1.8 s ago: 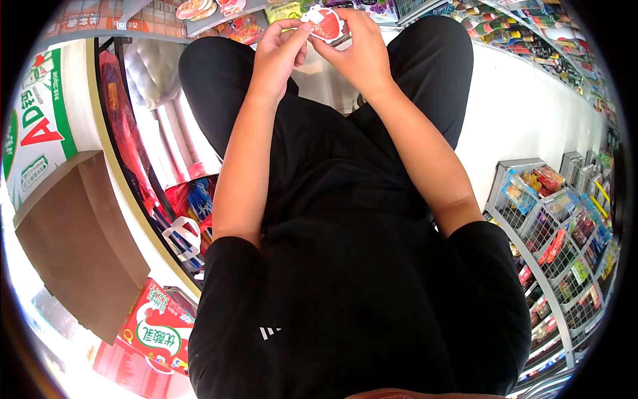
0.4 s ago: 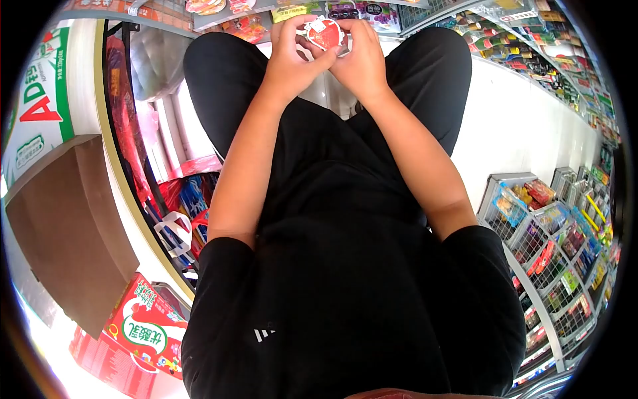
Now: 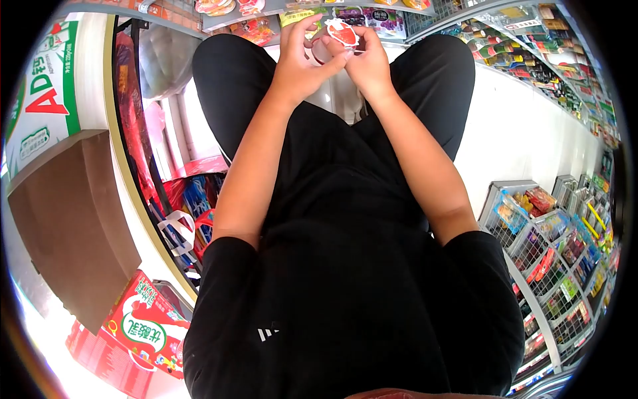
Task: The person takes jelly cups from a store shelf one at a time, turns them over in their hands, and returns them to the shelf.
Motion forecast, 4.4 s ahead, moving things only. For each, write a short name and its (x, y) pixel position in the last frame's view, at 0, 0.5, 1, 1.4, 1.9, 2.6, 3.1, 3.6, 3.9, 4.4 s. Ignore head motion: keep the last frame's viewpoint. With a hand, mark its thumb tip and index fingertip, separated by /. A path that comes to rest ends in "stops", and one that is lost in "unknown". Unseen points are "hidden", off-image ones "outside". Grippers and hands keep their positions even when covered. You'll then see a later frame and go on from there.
red and white jelly cup: (340, 36) (328, 51) (339, 78) (337, 87) (331, 83) (296, 10) outside outside outside outside
left hand: (346, 58)/(321, 19) (343, 63)/(330, 32) (354, 93)/(345, 60) (359, 105)/(343, 73) (343, 97)/(321, 69) (324, 30)/outside outside (220, 0)/outside outside outside
right hand: (328, 42)/(344, 32) (342, 32)/(344, 37) (346, 58)/(346, 65) (335, 70)/(337, 74) (353, 75)/(343, 89) (454, 66)/(462, 52) (434, 60)/(439, 44) (444, 33)/(455, 17) (446, 15)/(456, 16) (439, 7)/(449, 12)

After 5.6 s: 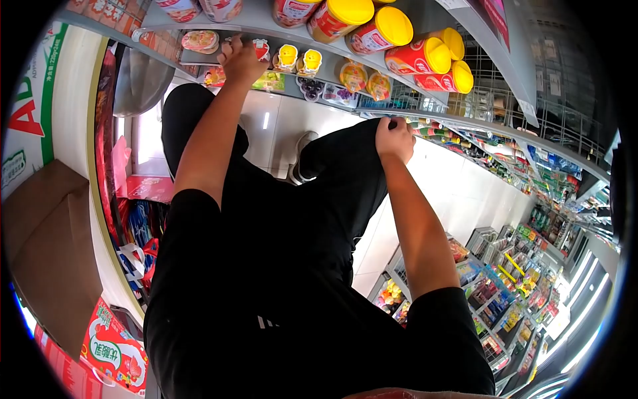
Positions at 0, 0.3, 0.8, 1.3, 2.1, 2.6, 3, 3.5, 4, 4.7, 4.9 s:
red and white jelly cup: hidden hidden hidden (236, 46) (233, 47) (233, 46) (234, 45) (224, 56) (278, 136) (326, 161) (331, 162)
left hand: (265, 63)/(250, 45) (265, 62)/(249, 46) (264, 61)/(250, 46) (252, 56)/(230, 36) (244, 48)/(221, 45) (244, 47)/(221, 44) (245, 47)/(223, 39) (236, 58)/(220, 53) (258, 144)/(259, 136) (314, 175)/(307, 144) (315, 174)/(314, 144)

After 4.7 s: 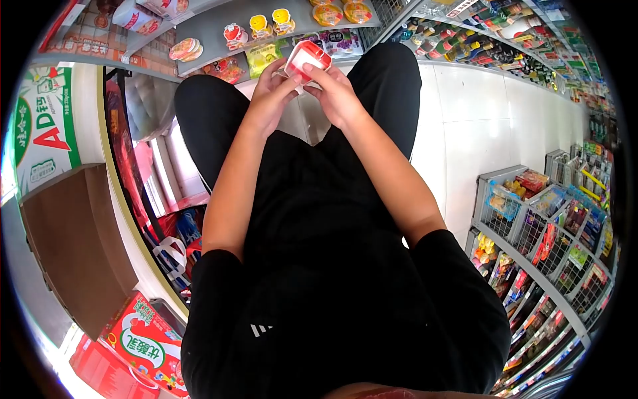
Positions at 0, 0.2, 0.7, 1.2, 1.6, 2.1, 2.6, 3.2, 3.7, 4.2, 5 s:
red and white jelly cup: (307, 62) (312, 61) (322, 53) (309, 61) (304, 66) (294, 75) (293, 59) (303, 64) (304, 65) (305, 66) (292, 67)
left hand: (297, 76)/(287, 61) (298, 74)/(293, 57) (292, 65)/(299, 57) (279, 67)/(289, 70) (280, 65)/(293, 68) (293, 68)/(299, 73) (280, 65)/(287, 58) (290, 71)/(295, 59) (292, 72)/(295, 59) (294, 74)/(293, 58) (301, 79)/(276, 55)
right hand: (310, 66)/(305, 58) (308, 65)/(299, 61) (308, 62)/(314, 49) (299, 75)/(311, 53) (302, 80)/(311, 49) (303, 90)/(300, 56) (299, 78)/(322, 41) (326, 59)/(322, 50) (327, 60)/(321, 50) (325, 60)/(319, 50) (305, 71)/(304, 69)

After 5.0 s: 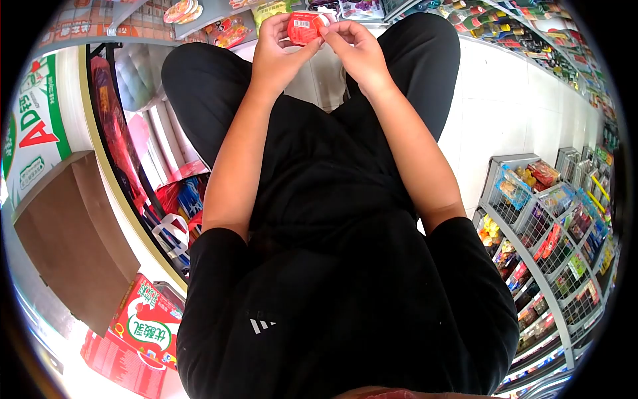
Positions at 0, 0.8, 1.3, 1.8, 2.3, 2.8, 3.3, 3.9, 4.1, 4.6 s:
red and white jelly cup: (308, 28) (318, 28) (311, 29) (315, 25) (322, 21) (313, 25) (309, 26) (317, 28) (315, 29) (311, 27)
left hand: (319, 42)/(289, 14) (304, 29)/(294, 16) (297, 28)/(295, 21) (306, 35)/(297, 22) (312, 44)/(306, 28) (301, 32)/(303, 30) (302, 35)/(302, 32) (309, 36)/(306, 34) (307, 35)/(305, 30) (304, 36)/(301, 33)
right hand: (324, 34)/(323, 31) (340, 24)/(331, 26) (327, 31)/(326, 29) (331, 29)/(334, 28) (330, 29)/(335, 28) (321, 36)/(327, 33) (319, 38)/(321, 33) (326, 34)/(325, 30) (323, 36)/(323, 31) (330, 33)/(326, 33)

